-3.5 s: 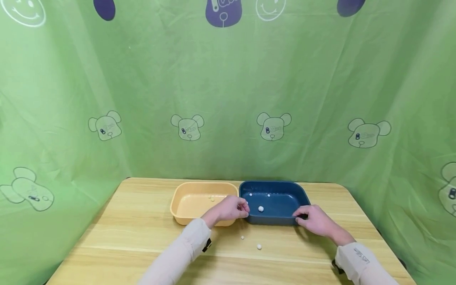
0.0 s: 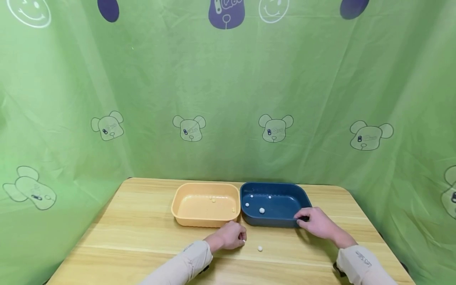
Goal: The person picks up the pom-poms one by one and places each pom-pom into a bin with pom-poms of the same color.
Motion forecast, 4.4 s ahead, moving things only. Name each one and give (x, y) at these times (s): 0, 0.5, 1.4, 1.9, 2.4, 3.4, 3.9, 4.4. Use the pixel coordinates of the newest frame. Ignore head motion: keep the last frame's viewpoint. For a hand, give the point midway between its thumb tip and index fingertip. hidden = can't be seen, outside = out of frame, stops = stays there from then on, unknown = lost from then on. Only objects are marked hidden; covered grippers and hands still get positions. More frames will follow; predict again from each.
small white pom-pom: (244, 241) (246, 242) (249, 237) (249, 232) (252, 227) (255, 222) (254, 220) (253, 211)
left hand: (254, 240) (256, 241) (259, 236) (260, 232) (263, 226) (266, 222) (266, 220) (264, 211)

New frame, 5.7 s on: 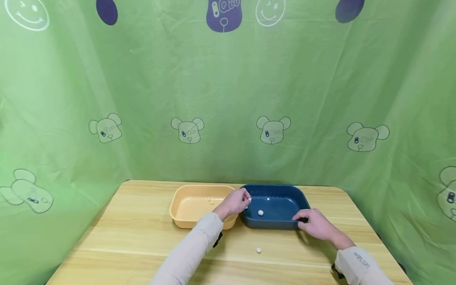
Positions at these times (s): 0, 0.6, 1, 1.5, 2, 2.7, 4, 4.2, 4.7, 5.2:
small white pom-pom: (250, 199) (249, 202) (250, 203) (251, 214) stops
left hand: (260, 199) (260, 200) (260, 199) (261, 202) (265, 224) (267, 247) (268, 254) (268, 256) (271, 256) (270, 253)

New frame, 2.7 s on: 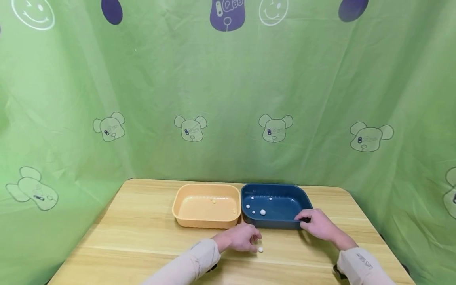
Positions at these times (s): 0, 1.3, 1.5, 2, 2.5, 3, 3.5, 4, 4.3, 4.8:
medium white pom-pom: (261, 249) (261, 251) (262, 252) (263, 252) (263, 249) (265, 242) (265, 236) (264, 225) (262, 219) (255, 207)
left hand: (270, 245) (271, 251) (271, 253) (273, 254) (273, 250) (275, 244) (276, 237) (275, 226) (272, 219) (266, 209)

